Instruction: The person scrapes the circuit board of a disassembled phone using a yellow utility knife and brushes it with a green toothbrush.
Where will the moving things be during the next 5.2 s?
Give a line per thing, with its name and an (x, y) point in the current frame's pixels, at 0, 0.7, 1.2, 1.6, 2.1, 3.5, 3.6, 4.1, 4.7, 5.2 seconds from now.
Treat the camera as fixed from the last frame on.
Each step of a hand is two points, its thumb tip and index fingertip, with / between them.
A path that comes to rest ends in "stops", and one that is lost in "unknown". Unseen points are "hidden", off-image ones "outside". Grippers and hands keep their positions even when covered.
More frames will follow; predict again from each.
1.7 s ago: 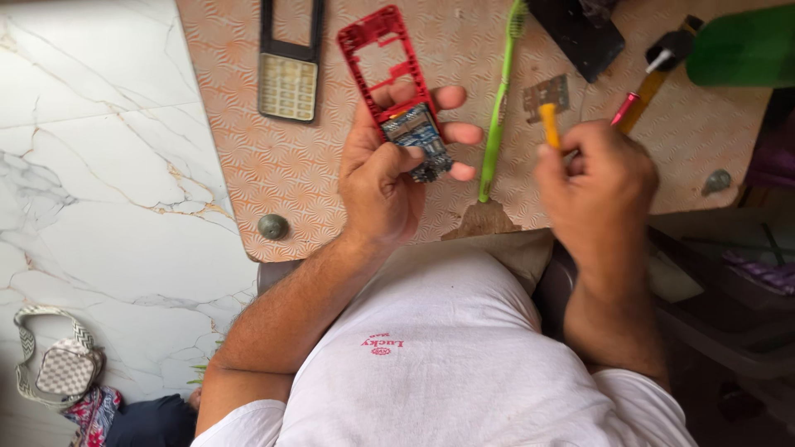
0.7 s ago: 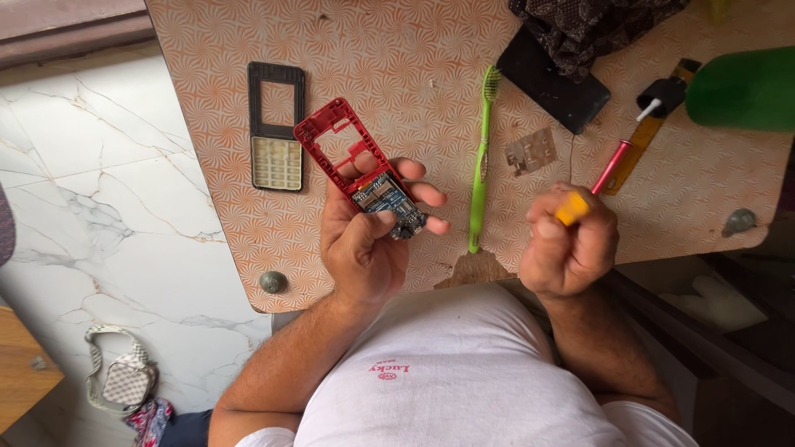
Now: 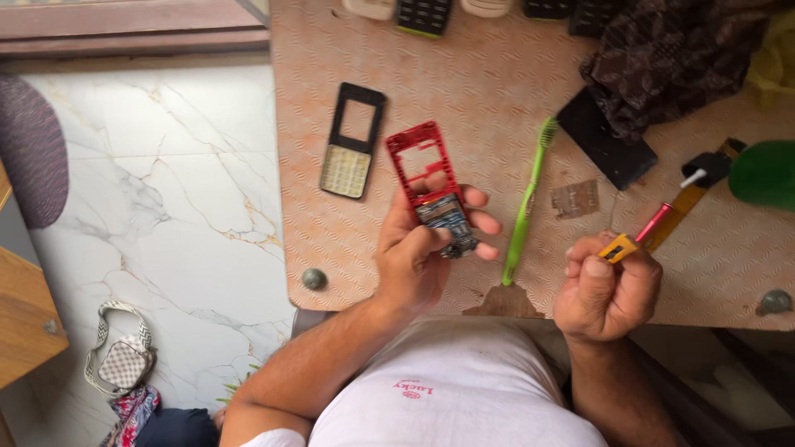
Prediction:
red phone frame with circuit board: (431, 190) (420, 187) (433, 187) (430, 186) (440, 188) (449, 184) stops
yellow utility knife: (610, 257) (532, 251) (552, 263) (558, 239) (528, 308) (542, 265) (541, 269) (539, 269) (539, 265) (544, 262)
left hand: (445, 236)/(443, 173) (433, 238)/(435, 180) (442, 240)/(447, 179) (439, 242)/(445, 176) (444, 242)/(453, 178) (460, 232)/(458, 180) (460, 233)/(458, 179) stops
right hand: (596, 255)/(606, 237) (534, 275)/(531, 226) (560, 273)/(545, 265) (562, 261)/(572, 229) (512, 313)/(516, 282) (510, 248)/(527, 238) (510, 250)/(528, 241) (509, 250)/(525, 242) (509, 249)/(522, 239) (515, 247)/(529, 237)

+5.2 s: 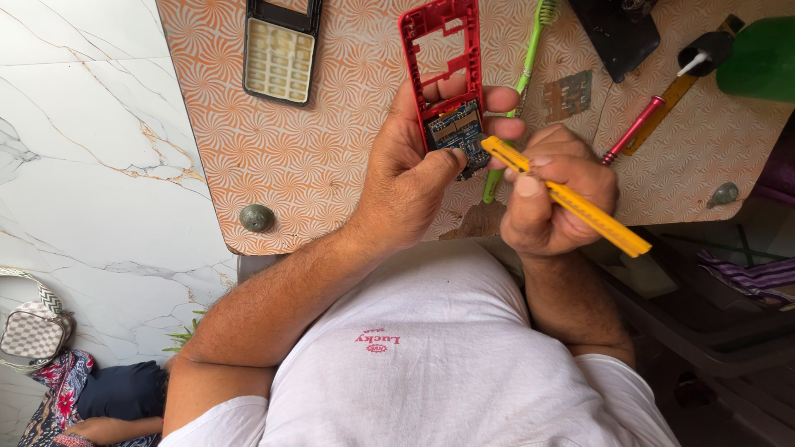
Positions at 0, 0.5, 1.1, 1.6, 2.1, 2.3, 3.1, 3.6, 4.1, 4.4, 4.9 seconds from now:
yellow utility knife: (564, 195) (561, 194) (560, 196) (566, 195) (566, 190) (560, 199) (558, 192) (564, 197) (551, 201) stops

